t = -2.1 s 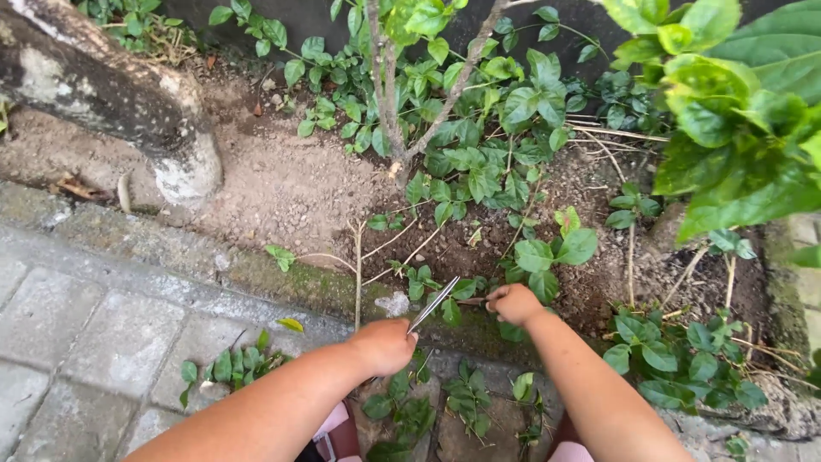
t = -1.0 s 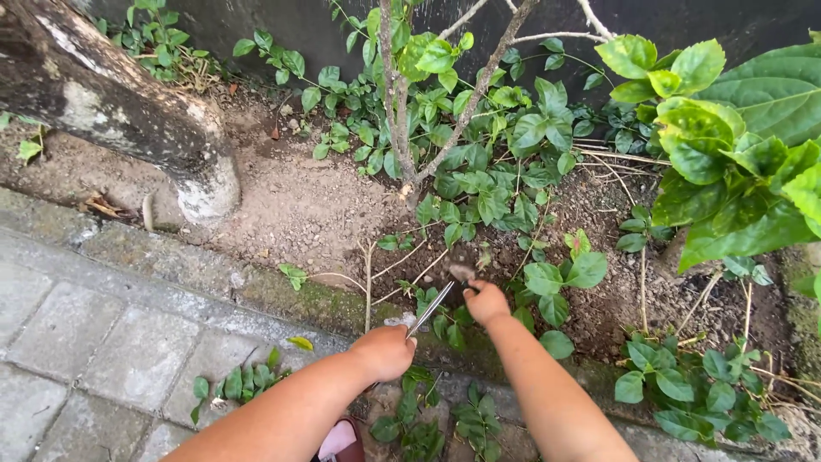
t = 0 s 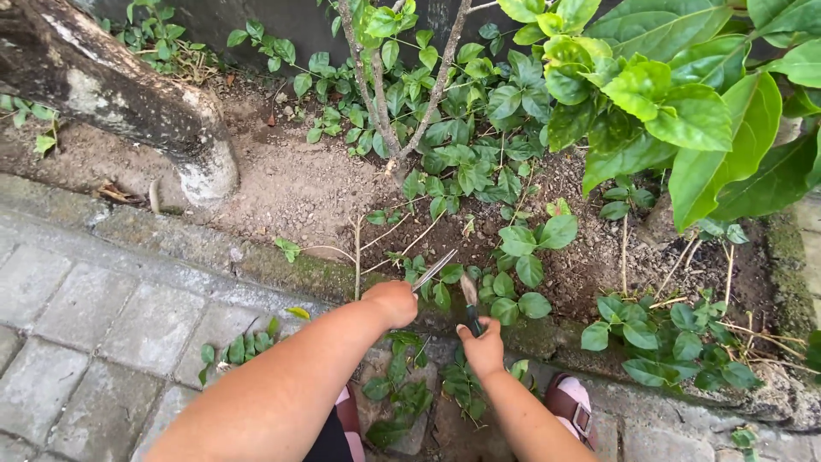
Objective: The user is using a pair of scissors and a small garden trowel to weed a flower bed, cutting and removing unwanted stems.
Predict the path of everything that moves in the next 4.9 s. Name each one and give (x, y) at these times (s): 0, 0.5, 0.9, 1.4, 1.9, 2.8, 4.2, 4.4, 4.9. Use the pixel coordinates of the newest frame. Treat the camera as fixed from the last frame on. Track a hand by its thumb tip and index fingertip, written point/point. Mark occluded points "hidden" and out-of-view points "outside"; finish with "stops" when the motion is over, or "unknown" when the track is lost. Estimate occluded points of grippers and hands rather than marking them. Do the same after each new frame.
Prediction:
metal scissors with dark handles: (421, 281) (378, 306) (366, 312) (416, 310) (438, 295) (468, 297) (411, 326) (417, 344) (403, 313)
small garden trowel: (471, 304) (476, 317) (469, 340) (519, 319) (499, 318) (482, 268) (416, 300) (418, 322) (403, 309)
forked pale branch cutting: (358, 259) (358, 259) (358, 259) (358, 259) (358, 259) (358, 259) (352, 263) (350, 260) (252, 304)
left hand: (414, 301)/(405, 302) (374, 327)/(363, 329) (355, 342)/(351, 337) (403, 345)/(402, 332) (451, 293)/(467, 302) (379, 272)/(397, 273) (362, 297)/(349, 290) (353, 295)/(346, 291) (294, 338)/(279, 345)
right hand: (463, 328)/(482, 317) (470, 334)/(462, 341) (465, 347)/(454, 359) (526, 331)/(518, 339) (496, 348)/(504, 347) (470, 319)/(475, 314) (427, 347)/(431, 330) (435, 368)/(438, 351) (423, 332)/(425, 308)

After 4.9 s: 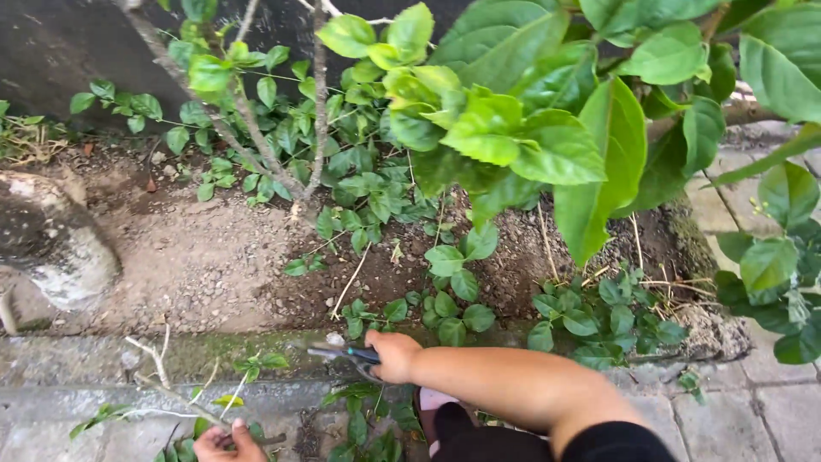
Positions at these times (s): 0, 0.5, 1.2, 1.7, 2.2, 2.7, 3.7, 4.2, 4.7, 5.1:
metal scissors with dark handles: (349, 359) (351, 331) stops
small garden trowel: (349, 354) (417, 268) hidden hidden hidden hidden (499, 281) (507, 295) (499, 291) (502, 277)
forked pale branch cutting: (177, 398) (222, 370) (299, 352) (325, 353) (353, 353) (400, 340) (398, 337) (406, 333) (411, 337) (399, 332)
left hand: (238, 416)/(223, 430) (294, 387)/(280, 396) (363, 364)/(346, 363) (379, 340)/(379, 337) (402, 354)/(397, 347) (416, 341)/(418, 337) (411, 345)/(416, 336) (415, 347)/(422, 338) (420, 348)/(427, 339) (414, 344)/(420, 336)
right hand: (374, 372)/(371, 346) (414, 304)/(423, 287) (513, 270)/(515, 252) (533, 268)/(534, 260) (536, 263)/(533, 253) (495, 293)/(500, 282) (506, 284)/(510, 276) (512, 308)/(511, 299) (503, 295)/(503, 292) (529, 260)/(529, 262)

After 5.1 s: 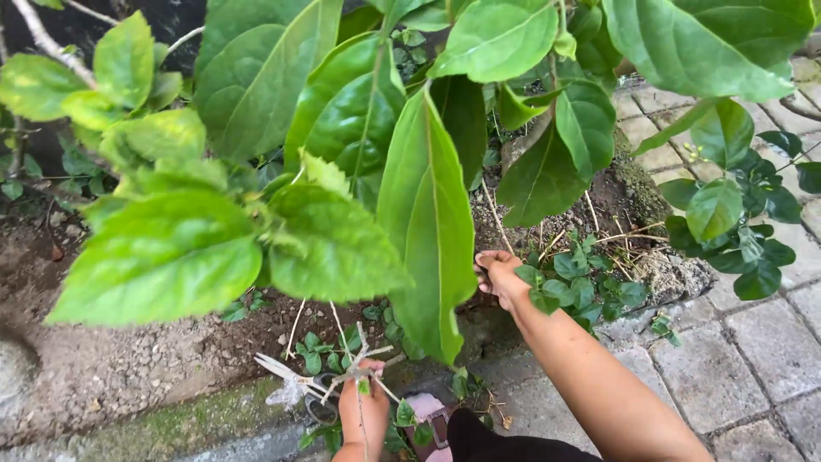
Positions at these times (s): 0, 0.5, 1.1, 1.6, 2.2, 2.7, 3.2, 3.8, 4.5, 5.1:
small garden trowel: (457, 275) (457, 257) (467, 262) hidden hidden hidden hidden hidden (450, 275) (458, 287)
forked pale branch cutting: (355, 368) (364, 373) (373, 383) (374, 373) (385, 371) (368, 367) (373, 372) (383, 370) (386, 374) (381, 381)
left hand: (373, 379)/(378, 369) (376, 384)/(381, 374) (378, 383)/(381, 372) (380, 378)/(386, 370) (386, 394)/(386, 363) (378, 376)/(382, 365) (376, 376)/(381, 364) (376, 390)/(379, 364) (381, 395)/(382, 368) (378, 384)/(378, 367)
right hand: (479, 255)/(479, 257) (467, 266)/(463, 264) (466, 272)/(469, 271) (491, 293)/(483, 283) (479, 274)/(475, 261) (497, 286)/(498, 270) (471, 275)/(473, 252) (448, 257)/(444, 239) (446, 288)/(443, 274) (454, 298)/(450, 282)

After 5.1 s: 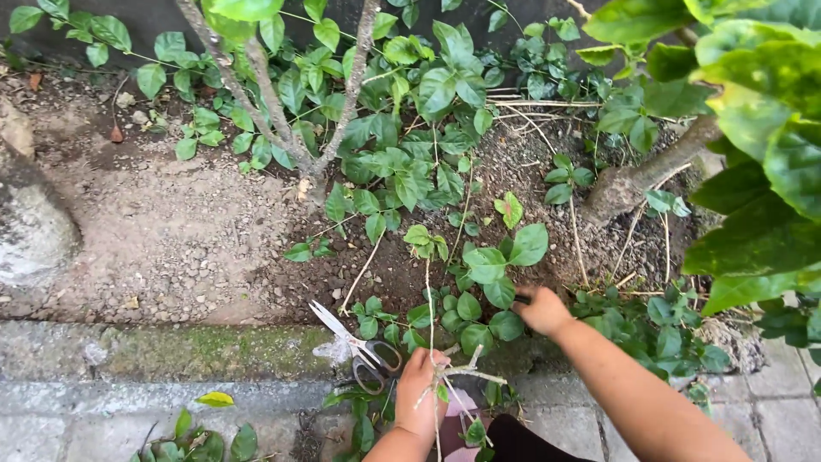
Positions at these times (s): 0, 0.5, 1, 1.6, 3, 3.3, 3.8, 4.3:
small garden trowel: (520, 298) (525, 318) hidden hidden (545, 299) (506, 307) (500, 304) (493, 289)
right hand: (513, 308)/(511, 290) (538, 331)/(530, 316) (551, 308)/(553, 297) (529, 308)/(529, 295) (561, 314)/(552, 297) (519, 317)/(514, 311) (513, 308)/(505, 300) (502, 287)/(494, 280)

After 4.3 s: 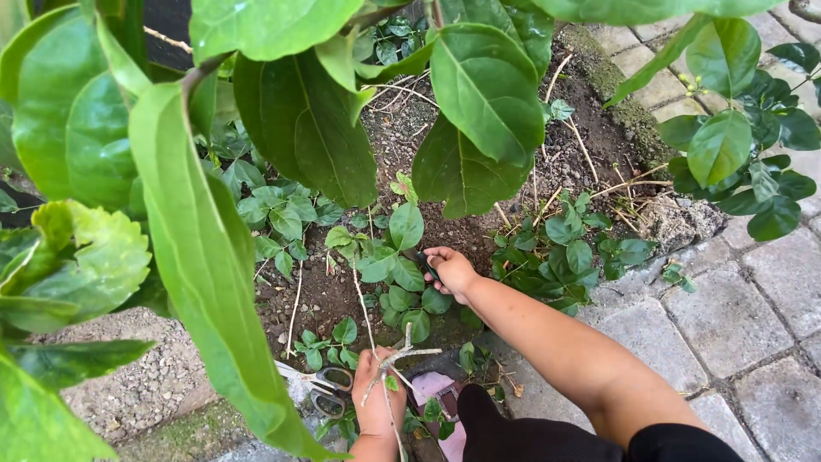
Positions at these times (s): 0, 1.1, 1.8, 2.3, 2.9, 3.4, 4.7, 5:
small garden trowel: (425, 263) (433, 264) hidden hidden hidden (434, 259) (415, 289) (409, 291)
forked pale branch cutting: (387, 361) (354, 308) hidden hidden hidden (228, 274) (243, 288) (263, 282)
vine sprig with round green leaves: (394, 257) (394, 257) hidden hidden hidden (302, 299) (306, 287) (319, 281)
left hand: (389, 368)/(392, 355) (381, 299)/(365, 303) (360, 275)/(334, 272) (322, 340)/(301, 334) (313, 285)/(294, 276) (299, 291)/(280, 280) (312, 302)/(295, 296) (323, 299)/(303, 299)
right hand: (430, 258)/(423, 254) (443, 279)/(438, 267) (456, 298)/(447, 287) (442, 279)/(437, 269) (439, 274)/(437, 267) (448, 260)/(439, 253) (422, 302)/(416, 290) (417, 301)/(417, 289)

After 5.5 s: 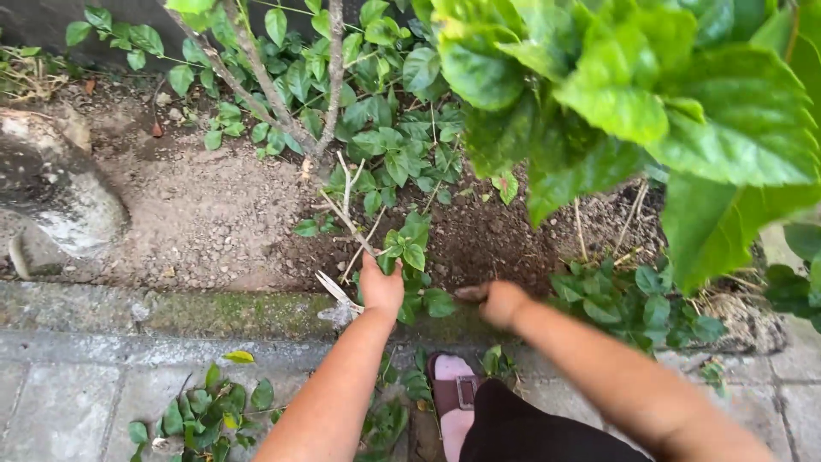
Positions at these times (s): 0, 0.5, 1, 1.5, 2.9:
small garden trowel: (475, 293) (495, 268) (483, 259) (486, 261) (434, 363)
forked pale branch cutting: (351, 227) (349, 227) (342, 232) (307, 285) (409, 303)
vine sprig with round green leaves: (405, 245) (408, 244) (471, 228) stops
left hand: (399, 260)/(383, 252) (399, 260)/(385, 253) (400, 266)/(386, 263) (381, 287)/(369, 278) (429, 382)/(382, 335)
right hand: (487, 310)/(481, 300) (507, 284)/(503, 272) (494, 267)/(491, 260) (488, 278)/(487, 267) (424, 386)/(420, 355)

